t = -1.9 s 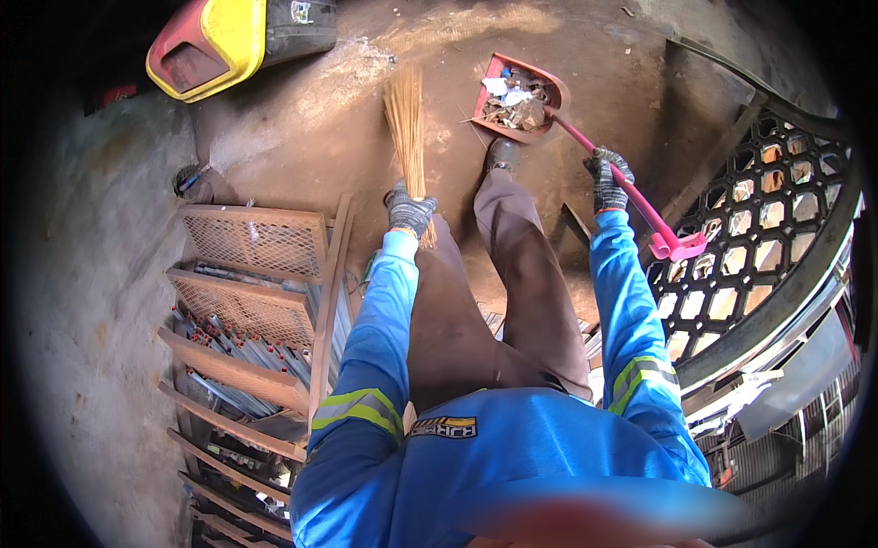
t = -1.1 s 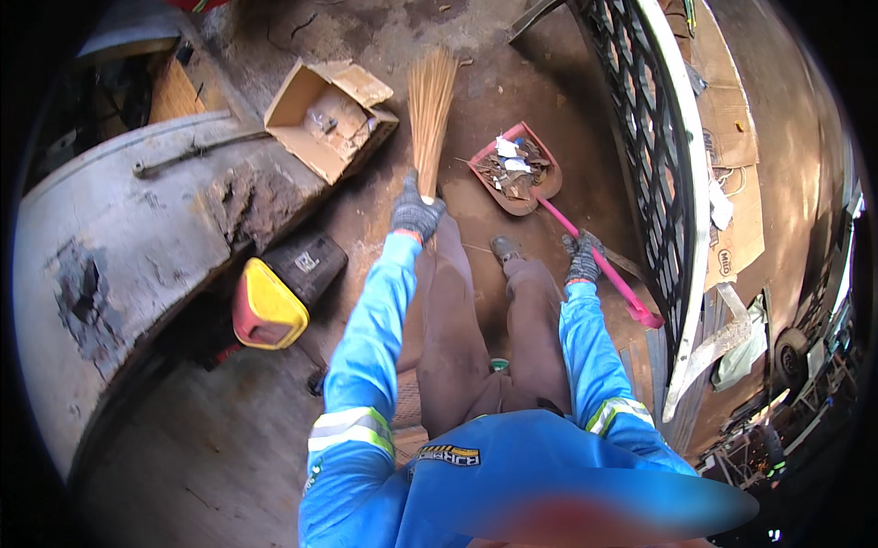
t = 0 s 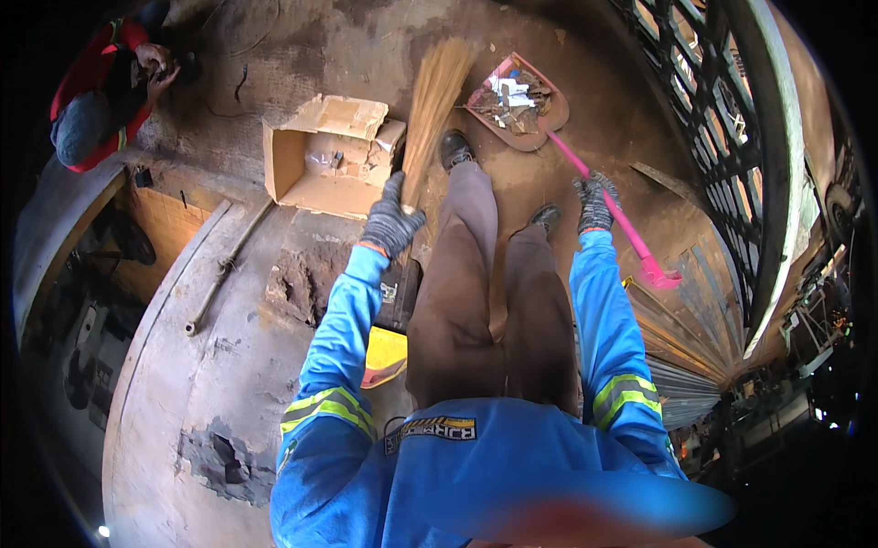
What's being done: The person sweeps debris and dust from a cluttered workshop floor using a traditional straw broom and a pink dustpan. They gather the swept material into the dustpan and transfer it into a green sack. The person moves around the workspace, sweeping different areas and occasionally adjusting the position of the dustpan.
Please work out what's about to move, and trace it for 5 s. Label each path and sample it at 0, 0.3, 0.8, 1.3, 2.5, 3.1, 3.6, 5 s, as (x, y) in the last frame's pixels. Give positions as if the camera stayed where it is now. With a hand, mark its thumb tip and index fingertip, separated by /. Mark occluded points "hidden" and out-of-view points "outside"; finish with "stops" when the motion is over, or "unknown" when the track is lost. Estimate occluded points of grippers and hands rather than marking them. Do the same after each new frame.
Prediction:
straw broom: (431, 110) (403, 133) (487, 91) (473, 188) (427, 353) (379, 314) (455, 285) (594, 275)
pink long-handled dustpan: (525, 110) (529, 122) (568, 139) (573, 145) (594, 235) (590, 306) (605, 322) (612, 284)
left hand: (418, 212)/(399, 176) (410, 239)/(384, 207) (490, 167)/(472, 137) (462, 291)/(441, 254) (462, 399)/(438, 392) (385, 357)/(371, 341) (437, 335)/(424, 315) (548, 306)/(557, 279)
right hand: (590, 179)/(594, 174) (607, 190)/(610, 185) (625, 184)/(628, 178) (631, 215)/(636, 210) (655, 291)/(657, 288) (625, 375)/(624, 370) (619, 371)/(616, 368) (600, 329)/(601, 330)

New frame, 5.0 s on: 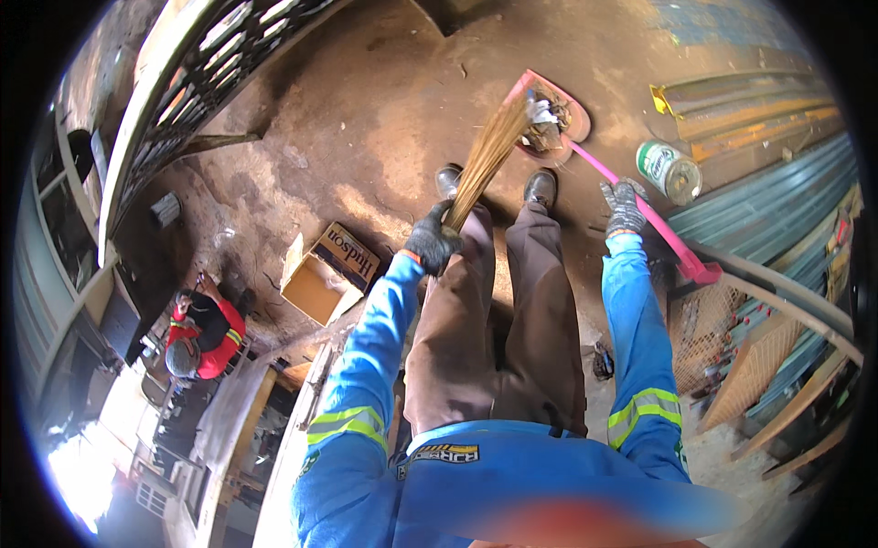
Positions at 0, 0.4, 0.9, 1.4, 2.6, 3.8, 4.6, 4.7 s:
straw broom: (490, 153) (437, 112) (459, 158) (470, 121) (462, 96) (439, 164) (498, 86) (515, 56)
pink long-handled dustpan: (554, 125) (542, 128) (559, 132) (576, 137) (601, 156) (639, 170) (678, 108) (680, 89)
left hand: (462, 242)/(452, 206) (458, 191)/(439, 164) (454, 281)/(437, 239) (495, 195)/(474, 178) (497, 193)/(476, 161) (464, 301)/(460, 279) (541, 247)/(523, 195) (575, 172)/(550, 128)
right hand: (621, 183)/(625, 182) (607, 189)/(612, 190) (613, 196)/(617, 195) (602, 178)/(599, 181) (639, 203)/(640, 204) (681, 244)/(680, 244) (760, 186)/(748, 180) (761, 163)/(754, 168)

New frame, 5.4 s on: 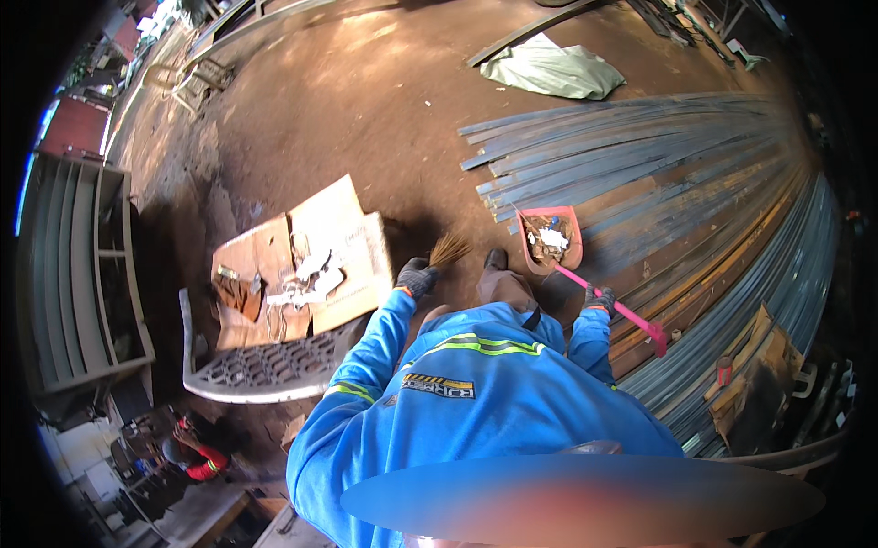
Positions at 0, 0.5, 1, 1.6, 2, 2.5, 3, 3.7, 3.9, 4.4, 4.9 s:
straw broom: (446, 252) (434, 218) (423, 132) (420, 107) stops
pink long-handled dustpan: (551, 247) (552, 152) (517, 71) (489, 11) outside outside outside (440, 4) (445, 14) (448, 24) outside
pale green sack: (553, 70) (553, 70) (553, 70) (553, 70) (553, 70) (553, 70) (553, 70) (553, 70) (553, 70) (548, 78) (545, 50)
left hand: (437, 269)/(431, 263) (430, 204)/(429, 207) (415, 95)/(412, 97) (484, 64)/(467, 62) (533, 2)/(524, 4) (489, 0)/(495, 3) (452, 25)/(457, 26) (430, 11)/(431, 13) (430, 15)/(431, 21) (433, 17)/(431, 25) outside
right hand: (606, 280)/(612, 289) (617, 177)/(613, 183) (584, 83)/(581, 88) (548, 15)/(549, 22) outside outside outside outside (512, 51)/(516, 51) (501, 62)/(503, 65) (524, 40)/(524, 42)

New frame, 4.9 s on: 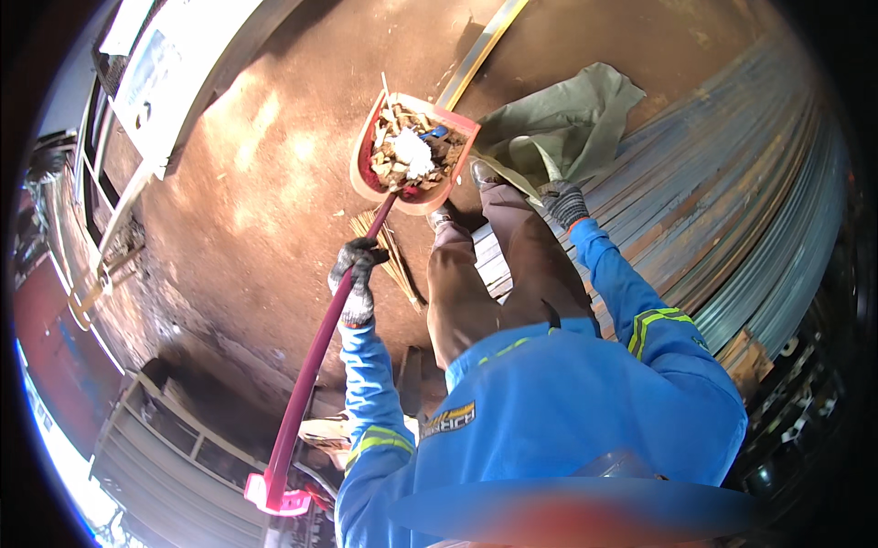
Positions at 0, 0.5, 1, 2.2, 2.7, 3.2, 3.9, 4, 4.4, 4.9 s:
pink long-handled dustpan: (409, 158) (420, 247) (462, 209) (465, 171) (425, 157) (445, 159) (478, 184) (487, 181) (504, 176) (510, 181)
pale green sack: (562, 130) (571, 173) (545, 160) (517, 116) (485, 102) (506, 116) (471, 190) (480, 190) (490, 182) (473, 197)
left hand: (365, 258)/(370, 245) (308, 341)/(319, 301) (325, 321)/(337, 286) (340, 303)/(343, 295) (327, 271)/(335, 264) (361, 178)/(373, 178) (573, 120)/(559, 101) (579, 124)/(572, 106) (607, 113)/(564, 113) (613, 111)/(571, 101)
right hand: (543, 193)/(542, 191) (606, 288)/(607, 278) (594, 248)/(601, 237) (544, 102)/(549, 103) (489, 70)/(497, 69) (517, 91)/(519, 91) (530, 111)/(528, 102) (551, 121)/(549, 113) (544, 124)/(542, 114) (530, 133)/(530, 125)

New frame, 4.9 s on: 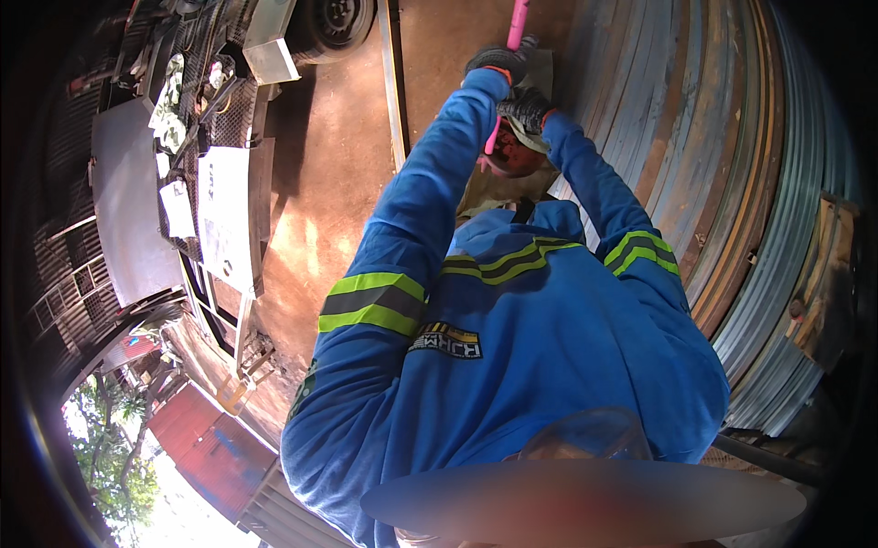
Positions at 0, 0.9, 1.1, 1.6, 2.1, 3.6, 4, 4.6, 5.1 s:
straw broom: (442, 307) (442, 307) (442, 307) (442, 307) (442, 307) (442, 307) (442, 307) (453, 277) (436, 344)
pink long-handled dustpan: (509, 148) (498, 142) (503, 147) (503, 147) (534, 162) (360, 387) (392, 288) (406, 256) (396, 286)
pale green sack: (519, 181) (519, 177) (521, 178) (526, 175) (517, 90) (508, 121) stops
left hand: (532, 45)/(508, 61) (470, 141)/(469, 142) (488, 129)/(489, 118) (478, 123)/(472, 123) (530, 134)/(520, 127) (449, 323)/(449, 321) (491, 315)/(484, 325) (501, 289)/(500, 295) (459, 328)/(455, 337)
right hand: (493, 105)/(493, 99) (525, 99)/(525, 97) (515, 110)/(519, 105) (534, 105)/(531, 101) (529, 125)/(527, 118) (352, 374)/(342, 373) (376, 252)/(377, 251) (375, 238)/(376, 230) (361, 261)/(361, 256)

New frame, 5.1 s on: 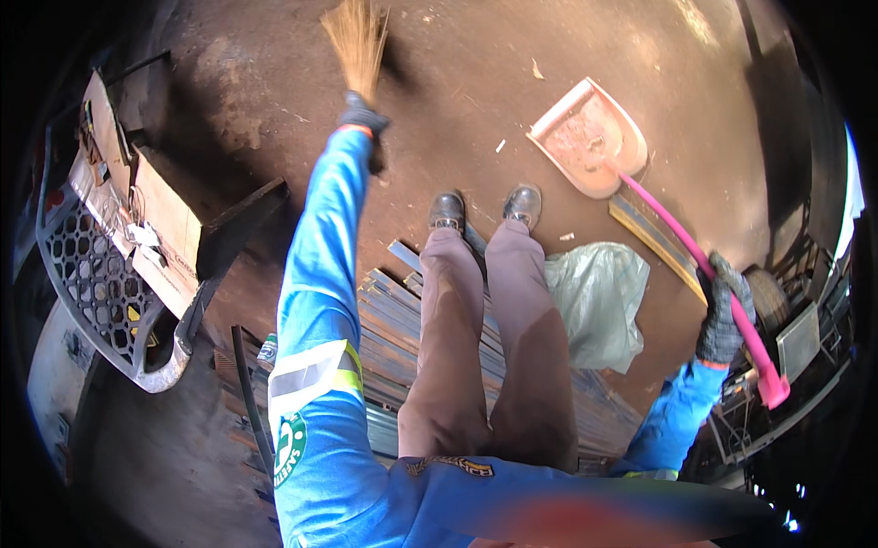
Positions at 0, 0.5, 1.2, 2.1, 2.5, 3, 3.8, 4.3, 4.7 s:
straw broom: (358, 55) (519, 177) (506, 230) (635, 234) (186, 390) (118, 280) hidden hidden hidden
pink long-handled dustpan: (594, 144) (620, 163) (605, 184) hidden hidden hidden hidden hidden hidden
left hand: (381, 120)/(358, 98) (473, 270)/(452, 226) (522, 289)/(490, 257) (538, 269)/(529, 224) (375, 334)/(334, 298) (255, 254)/(253, 232) (113, 65)/(121, 92) (133, 22)/(139, 40) unknown
right hand: (722, 279)/(721, 264) (696, 291)/(698, 282) (672, 303)/(671, 295) unknown

